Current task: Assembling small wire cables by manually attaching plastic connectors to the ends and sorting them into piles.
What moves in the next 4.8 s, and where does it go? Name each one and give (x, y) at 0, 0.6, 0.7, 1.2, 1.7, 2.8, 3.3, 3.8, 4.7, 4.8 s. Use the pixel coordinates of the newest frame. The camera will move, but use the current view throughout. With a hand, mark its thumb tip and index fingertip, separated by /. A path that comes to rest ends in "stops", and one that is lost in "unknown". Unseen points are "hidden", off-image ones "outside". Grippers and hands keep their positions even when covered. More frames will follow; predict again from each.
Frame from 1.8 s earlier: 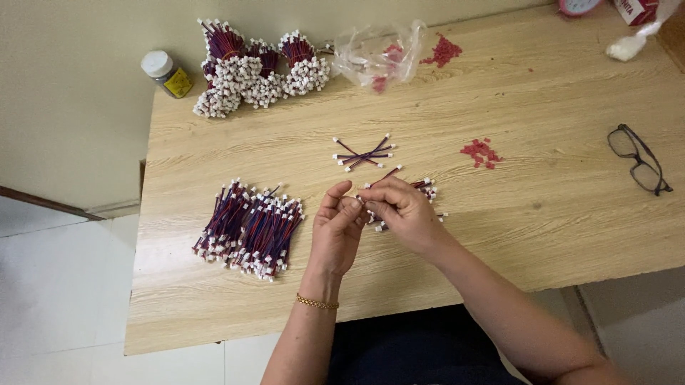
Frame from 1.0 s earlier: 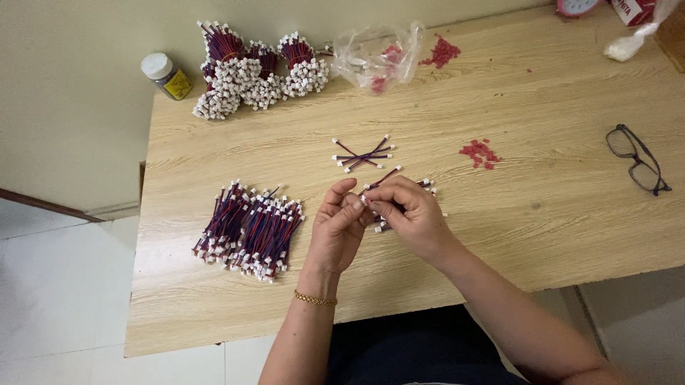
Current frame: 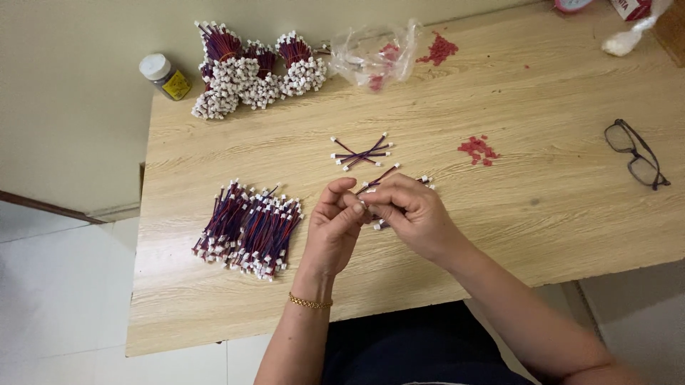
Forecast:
red and blue cable with white connectors: (394, 197) (402, 218) (401, 217) (384, 187) hidden hidden hidden hidden hidden hidden
red and blue cable with white connectors: (365, 153) (365, 153) (365, 153) (365, 153) (362, 152) (389, 174) (401, 183) (397, 195) stops
left hand: (361, 207)/(352, 182) (374, 231)/(365, 196) (375, 230)/(367, 196) (335, 168)/(335, 162) (338, 164)/(337, 160) (362, 195)/(359, 188) (362, 198)/(354, 187) (361, 203)/(354, 185) (358, 205)/(349, 183) (357, 205)/(349, 181)
right hand: (367, 205)/(363, 199) (375, 227)/(374, 225) (373, 227)/(373, 226) (376, 187)/(368, 185) (465, 166)/(477, 165) (379, 198)/(377, 190) (371, 200)/(369, 193) (368, 208)/(366, 202) (368, 203)/(360, 198) (367, 208)/(362, 201)

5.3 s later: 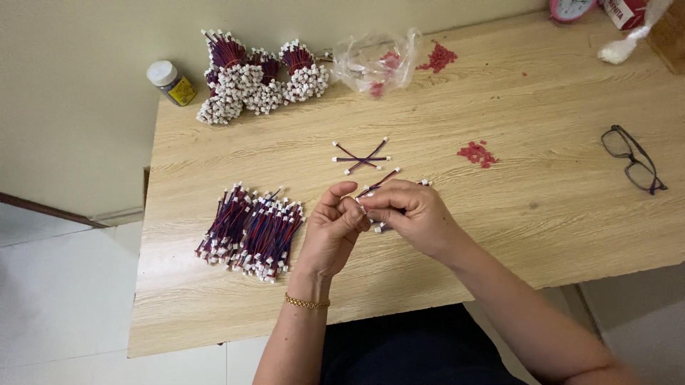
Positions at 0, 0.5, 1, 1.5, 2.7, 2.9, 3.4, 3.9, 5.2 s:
red and blue cable with white connectors: (393, 197) (401, 216) hidden hidden hidden hidden hidden hidden hidden
red and blue cable with white connectors: (368, 157) (368, 157) (367, 156) (363, 159) (392, 179) (396, 182) (400, 189) stops
left hand: (361, 210)/(353, 184) (370, 227)/(366, 196) (351, 177)/(343, 167) (347, 184)/(342, 177) (354, 196)/(356, 185) (356, 197)/(359, 187) (361, 200)/(353, 185) (364, 202)/(361, 186) (368, 205)/(365, 188)
right hand: (366, 213)/(361, 205) (366, 227)/(367, 224) (410, 183)/(404, 173) (469, 171)/(469, 164) (393, 192)/(388, 187) (377, 198)/(376, 194) (370, 199)/(370, 192) (369, 201)/(365, 196) (374, 204)/(369, 197)

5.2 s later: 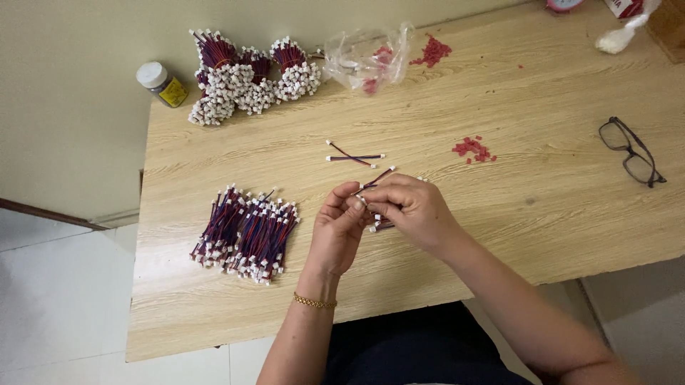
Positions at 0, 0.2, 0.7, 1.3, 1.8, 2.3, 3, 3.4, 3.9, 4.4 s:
red and blue cable with white connectors: (391, 191) (391, 193) (396, 206) hidden hidden hidden hidden hidden hidden hidden
red and blue cable with white connectors: (355, 157) (355, 157) (355, 157) (356, 157) (359, 150) (388, 179) (391, 192) (390, 198) (398, 210) hidden
left hand: (361, 204)/(357, 186) (365, 203)/(358, 184) (370, 215)/(367, 193) (333, 162)/(331, 153) (341, 171)/(335, 163) (353, 191)/(351, 182) (357, 207)/(351, 189) (360, 208)/(352, 186) (367, 219)/(365, 198) (326, 159)/(325, 141)
right hand: (366, 203)/(360, 196) (366, 204)/(361, 197) (367, 216)/(363, 213) (469, 167)/(477, 160) (458, 160)/(463, 158) (372, 203)/(370, 188) (363, 210)/(359, 203) (366, 215)/(358, 205) (364, 220)/(364, 215) (475, 173)/(476, 161)

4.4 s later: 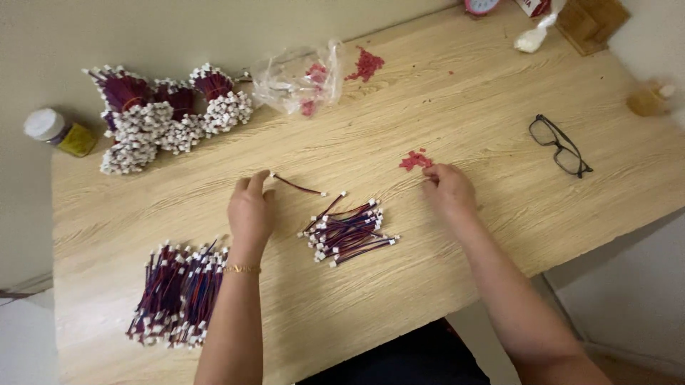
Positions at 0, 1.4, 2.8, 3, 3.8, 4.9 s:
red and blue cable with white connectors: (298, 187) (303, 205) (347, 238) (344, 237) (345, 241) (355, 237)
left hand: (272, 194)/(267, 175) (288, 245)/(289, 234) (323, 251)/(315, 235) (322, 253)/(313, 236) (319, 259)/(311, 236) (333, 251)/(329, 228)
right hand: (425, 187)/(425, 174) (436, 176)/(432, 173) (328, 264)/(323, 257) (330, 265)/(324, 256) (327, 270)/(318, 263) (330, 253)/(332, 250)

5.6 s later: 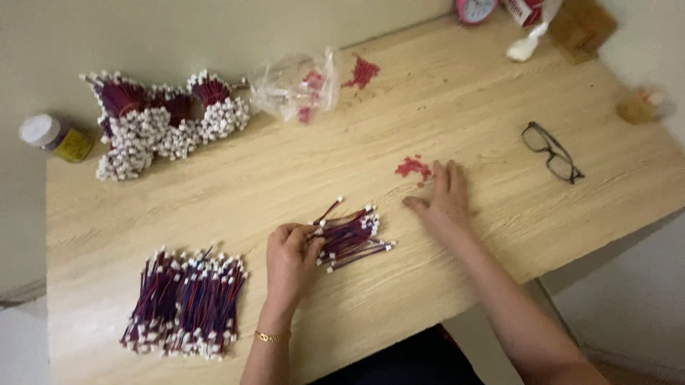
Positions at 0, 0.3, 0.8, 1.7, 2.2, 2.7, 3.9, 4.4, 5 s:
clear plastic bag of red pieces: (294, 89) (294, 89) (292, 83) (342, 142) (332, 146) stops
bunch of small red plastic pieces: (414, 168) (406, 172) (396, 177) (399, 166) (405, 166) (339, 134) (348, 139) stops
left hand: (323, 241)/(315, 231) (311, 205)/(303, 192) (281, 98)/(245, 98) (320, 174)/(318, 165) (305, 173)/(308, 167) stops
right hand: (399, 201)/(431, 162) (383, 156)/(381, 146) (393, 182)/(392, 166) (392, 161)/(403, 161) (399, 141)/(407, 148) (328, 122)/(344, 138) (403, 168)/(397, 165) (393, 132)/(383, 121) (417, 188)/(406, 184)

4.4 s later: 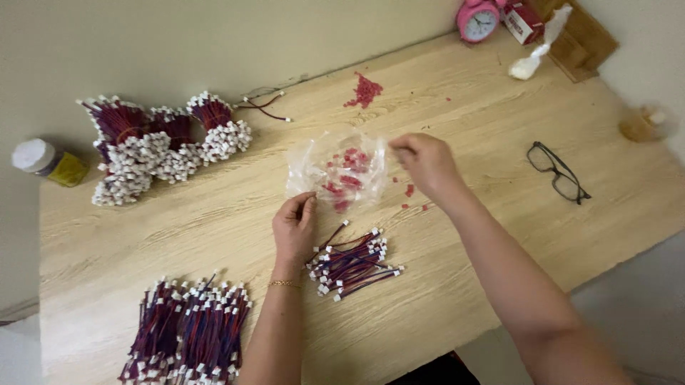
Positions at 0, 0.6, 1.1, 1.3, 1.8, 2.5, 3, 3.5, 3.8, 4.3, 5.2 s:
left hand: (312, 198)/(314, 194) (313, 198)/(314, 193) (314, 199)/(317, 194) (313, 199)/(314, 194) (312, 199)/(315, 194) (312, 199)/(314, 194) (313, 199)/(314, 193) (312, 199)/(315, 194) (312, 199)/(313, 194) (311, 167)/(283, 177) (295, 152)/(327, 133)
right hand: (402, 157)/(392, 146) (424, 211)/(414, 206) (416, 219)/(409, 214) (411, 208)/(407, 211) (418, 187)/(413, 180) (425, 217)/(409, 208) (428, 217)/(424, 216) (364, 168)/(355, 161) (423, 157)/(421, 145) (365, 166)/(376, 159) (310, 168)/(317, 133)

